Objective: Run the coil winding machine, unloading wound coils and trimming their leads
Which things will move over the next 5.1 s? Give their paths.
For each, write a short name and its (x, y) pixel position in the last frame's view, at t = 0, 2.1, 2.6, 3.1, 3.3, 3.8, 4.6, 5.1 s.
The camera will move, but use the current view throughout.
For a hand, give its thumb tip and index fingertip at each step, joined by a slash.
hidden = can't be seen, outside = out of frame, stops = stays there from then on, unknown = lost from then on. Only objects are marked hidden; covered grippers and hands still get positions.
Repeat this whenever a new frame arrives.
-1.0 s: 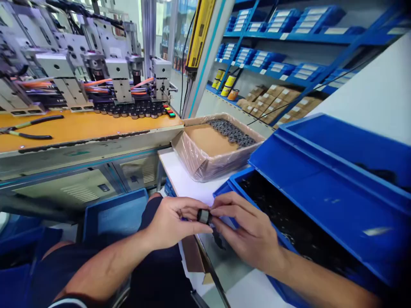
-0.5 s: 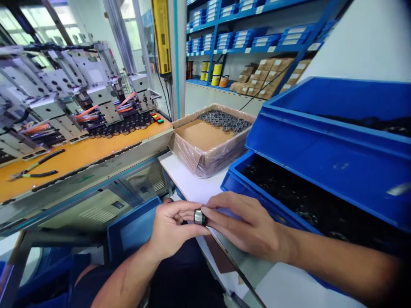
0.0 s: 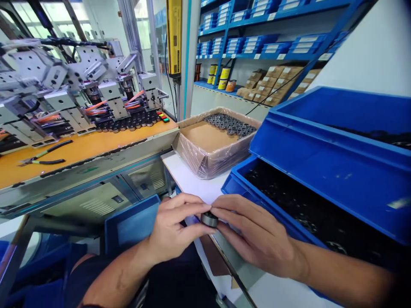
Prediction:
grey metal stator core: hidden hidden hidden (228, 137) (187, 173) (191, 220) (201, 222) (199, 221)
black plastic end cap: hidden hidden hidden hidden (245, 171) (200, 228) (208, 226) (203, 224)
left hand: (215, 233)/(213, 208) (149, 128)/(148, 121) (235, 138)/(233, 134) (234, 143)/(232, 128) (190, 181)/(191, 165) (198, 242)/(194, 210) (211, 244)/(205, 211) (208, 244)/(202, 210)

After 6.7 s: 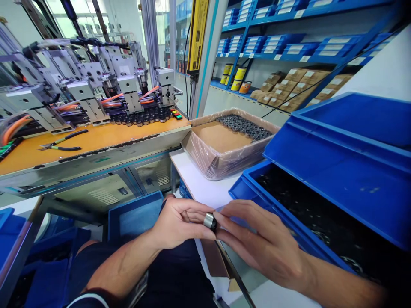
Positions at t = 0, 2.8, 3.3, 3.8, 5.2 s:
grey metal stator core: (209, 221) hidden hidden (209, 205) (220, 222)
black plastic end cap: (215, 224) hidden hidden (205, 203) hidden
black plastic end cap: hidden hidden hidden (233, 214) (229, 227)

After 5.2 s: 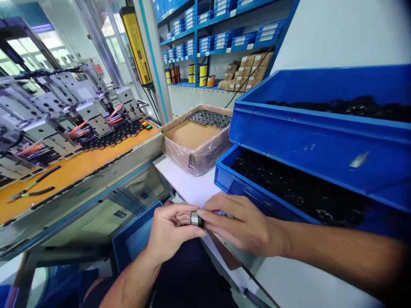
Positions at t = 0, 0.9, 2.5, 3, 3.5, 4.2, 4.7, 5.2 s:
grey metal stator core: (195, 219) (201, 213) hidden hidden hidden hidden hidden hidden
black plastic end cap: (200, 222) (202, 208) hidden hidden hidden hidden hidden hidden
grey metal stator core: hidden hidden hidden hidden (193, 136) (171, 216) (186, 215) (186, 216)
left hand: (208, 239)/(198, 208) (203, 223)/(202, 202) (154, 134)/(151, 129) (211, 126)/(208, 124) (196, 140)/(195, 128) (179, 233)/(175, 206) (198, 237)/(189, 206) (196, 237)/(189, 206)

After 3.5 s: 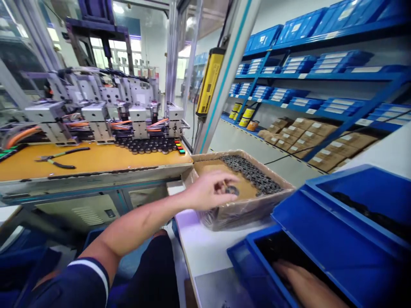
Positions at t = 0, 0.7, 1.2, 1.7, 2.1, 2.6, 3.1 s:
grey metal stator core: (232, 191) (174, 299) outside outside outside outside outside
left hand: (235, 199)/(238, 183) outside/(184, 285) outside/(204, 303) outside/(202, 300) outside/(201, 301) outside/(200, 306) outside/(199, 306)

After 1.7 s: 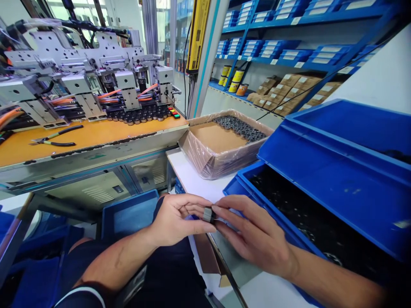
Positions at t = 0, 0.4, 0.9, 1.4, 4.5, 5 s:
grey metal stator core: (207, 214) (206, 213) (206, 216) (204, 217) (171, 196) (201, 212)
black plastic end cap: (213, 216) (212, 216) (211, 220) (210, 221) (168, 197) (196, 211)
left hand: (216, 237)/(212, 205) (214, 236)/(211, 206) (214, 240)/(210, 209) (212, 240)/(210, 209) (180, 214)/(179, 190) (211, 232)/(208, 203)

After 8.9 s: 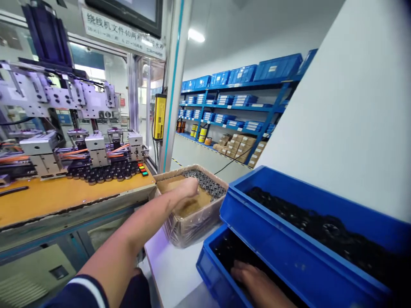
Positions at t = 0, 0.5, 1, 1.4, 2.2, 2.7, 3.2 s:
grey metal stator core: hidden (139, 283) outside outside outside outside outside
black plastic end cap: hidden (199, 265) outside outside outside outside outside
left hand: (207, 188)/(205, 183) outside/(148, 271) outside outside outside outside outside
right hand: (241, 280)/(232, 285) (204, 272)/(199, 266) outside outside outside outside outside

